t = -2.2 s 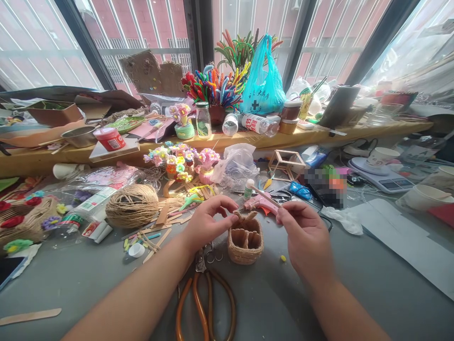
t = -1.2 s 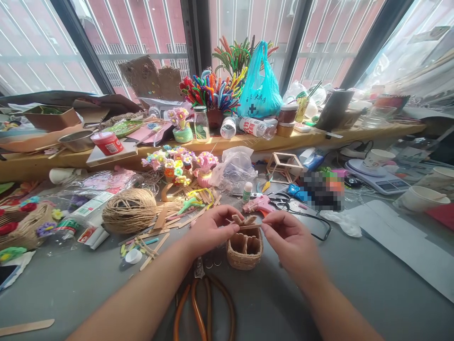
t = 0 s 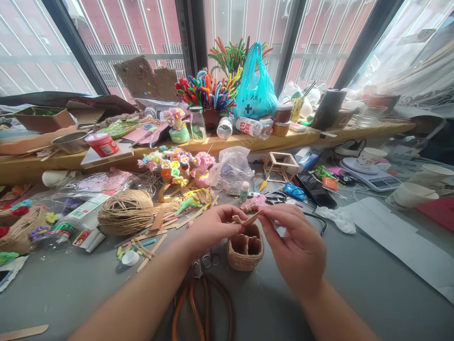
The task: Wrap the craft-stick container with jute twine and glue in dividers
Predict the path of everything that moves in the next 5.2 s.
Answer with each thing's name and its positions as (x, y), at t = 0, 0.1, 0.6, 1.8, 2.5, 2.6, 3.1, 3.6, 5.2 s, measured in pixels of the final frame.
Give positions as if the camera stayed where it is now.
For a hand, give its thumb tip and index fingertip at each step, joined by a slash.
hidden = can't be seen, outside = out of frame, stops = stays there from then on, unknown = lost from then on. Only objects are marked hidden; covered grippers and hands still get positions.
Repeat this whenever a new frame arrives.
twine-wrapped craft-stick container: (245, 247) (245, 247) (245, 247) (223, 226) (228, 230) (230, 228) (232, 227) (232, 227) (234, 235)
wooden craft stick: (251, 220) (246, 218) (236, 219) hidden (215, 201) (211, 196) (216, 200) (209, 195) (236, 218)
right hand: (262, 219)/(258, 211) (257, 217)/(248, 212) (243, 221)/(238, 219) (223, 254)/(229, 212) (222, 253)/(234, 209) (223, 252)/(234, 210) (226, 249)/(240, 212) (226, 250)/(238, 212) (230, 249)/(242, 213)

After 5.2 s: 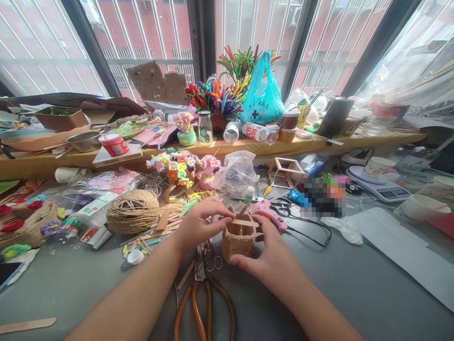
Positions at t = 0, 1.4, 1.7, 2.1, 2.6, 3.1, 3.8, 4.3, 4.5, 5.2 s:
twine-wrapped craft-stick container: (238, 239) (233, 244) (233, 244) (233, 244) (233, 244) (233, 244) (233, 244) (233, 243) (234, 240) (229, 212)
wooden craft stick: (242, 223) (236, 228) (236, 228) (237, 229) (236, 231) (234, 229) (236, 231) (233, 226) (246, 223) (264, 225)
left hand: (232, 220)/(237, 220) (229, 227)/(227, 229) (229, 226)/(227, 228) (229, 224)/(228, 227) (230, 231)/(227, 232) (226, 216)/(223, 215) (230, 229)/(230, 220) (219, 254)/(235, 213) (226, 266)/(239, 220) (231, 232)/(227, 194)
right hand: (234, 253)/(248, 218) (253, 237)/(247, 238) (253, 237)/(248, 238) (255, 237)/(251, 238) (255, 238)/(251, 243) (254, 238)/(252, 243) (250, 236)/(252, 240) (255, 234)/(251, 235) (265, 231)/(263, 229) (287, 232)/(286, 229)

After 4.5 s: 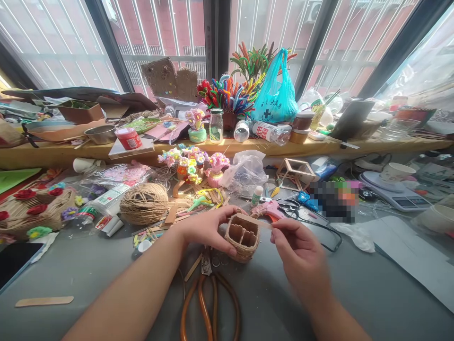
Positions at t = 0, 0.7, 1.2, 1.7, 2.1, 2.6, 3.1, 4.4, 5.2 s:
twine-wrapped craft-stick container: (242, 237) (238, 209) (236, 199) (239, 208) (248, 211) (258, 224) (251, 210) stops
wooden craft stick: (255, 221) (275, 224) (277, 218) (259, 228) (260, 229) (266, 238) (266, 220) (273, 217) (268, 222)
left hand: (235, 261)/(247, 218) (239, 229)/(238, 192) (221, 194)/(225, 183) (225, 191)/(240, 194) (234, 194)/(253, 200) (244, 204)/(262, 213) (235, 198)/(252, 199) (235, 201)/(239, 193) (226, 197)/(243, 196)
right hand: (275, 230)/(273, 228) (298, 232)/(297, 230) (299, 224)/(302, 224) (270, 224)/(267, 222) (275, 222)/(277, 214) (281, 228)/(281, 229) (261, 236)/(273, 208) (274, 224)/(274, 208) (263, 239)/(278, 210)

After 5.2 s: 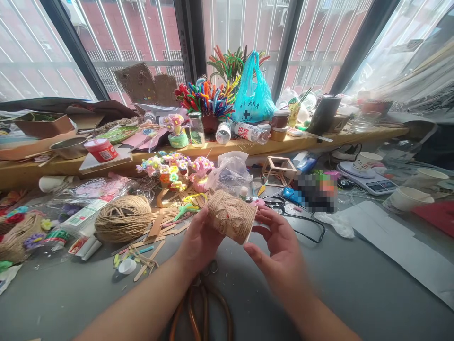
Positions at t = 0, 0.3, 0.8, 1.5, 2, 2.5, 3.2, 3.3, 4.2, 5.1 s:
twine-wrapped craft-stick container: (231, 216) (231, 215) (238, 217) (238, 221) (237, 221) (237, 222) (238, 222) (237, 223) (236, 221) (230, 219)
left hand: (207, 204)/(225, 200) (208, 207)/(225, 204) (215, 212)/(235, 205) (223, 212)/(241, 205) (221, 212)/(240, 207) (219, 210)/(239, 207) (222, 211)/(239, 206) (223, 211)/(239, 205) (222, 211)/(240, 206) (221, 209)/(232, 206)
right hand: (246, 244)/(260, 212) (246, 244)/(259, 213) (248, 247)/(264, 209) (242, 253)/(259, 210) (240, 256)/(268, 206) (239, 257)/(268, 209) (241, 256)/(264, 212) (242, 256)/(264, 211) (242, 248)/(254, 211) (238, 244)/(250, 210)

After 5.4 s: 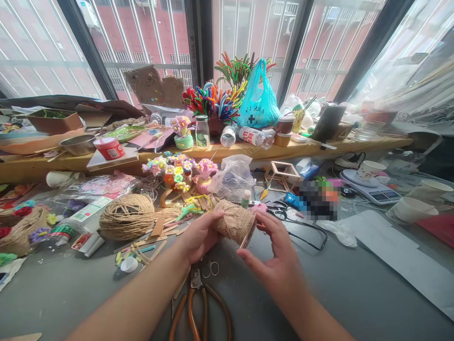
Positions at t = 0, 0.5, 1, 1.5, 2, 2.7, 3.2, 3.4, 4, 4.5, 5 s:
right hand: (242, 247)/(255, 213) (242, 255)/(266, 214) (243, 255)/(264, 215) (243, 254)/(264, 215) (244, 254)/(264, 215) (243, 254)/(265, 212) (242, 255)/(264, 213) (243, 253)/(264, 212) (248, 251)/(255, 213) stops

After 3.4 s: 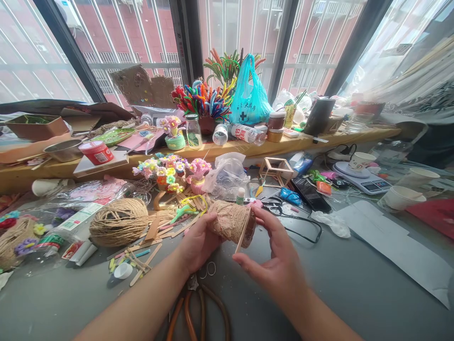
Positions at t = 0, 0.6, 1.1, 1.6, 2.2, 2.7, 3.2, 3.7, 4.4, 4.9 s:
twine-wrapped craft-stick container: (232, 223) (231, 225) (229, 223) (226, 219) (229, 221) (172, 183) (199, 215) (234, 256) (241, 260) (256, 230)
wooden craft stick: (243, 232) (242, 230) (242, 229) (239, 230) hidden hidden (244, 297) stops
left hand: (219, 212)/(236, 208) (217, 209)/(231, 208) (214, 209)/(229, 207) (213, 208)/(223, 203) (216, 208)/(219, 199) (144, 179)/(164, 170) unknown
right hand: (237, 252)/(256, 210) (242, 250)/(246, 211) (241, 251)/(244, 213) (240, 243)/(245, 213) (229, 243)/(244, 211) (228, 255)/(218, 246) (243, 253)/(234, 242) (238, 294)/(229, 232) (245, 294)/(233, 239) (255, 254)/(254, 215)

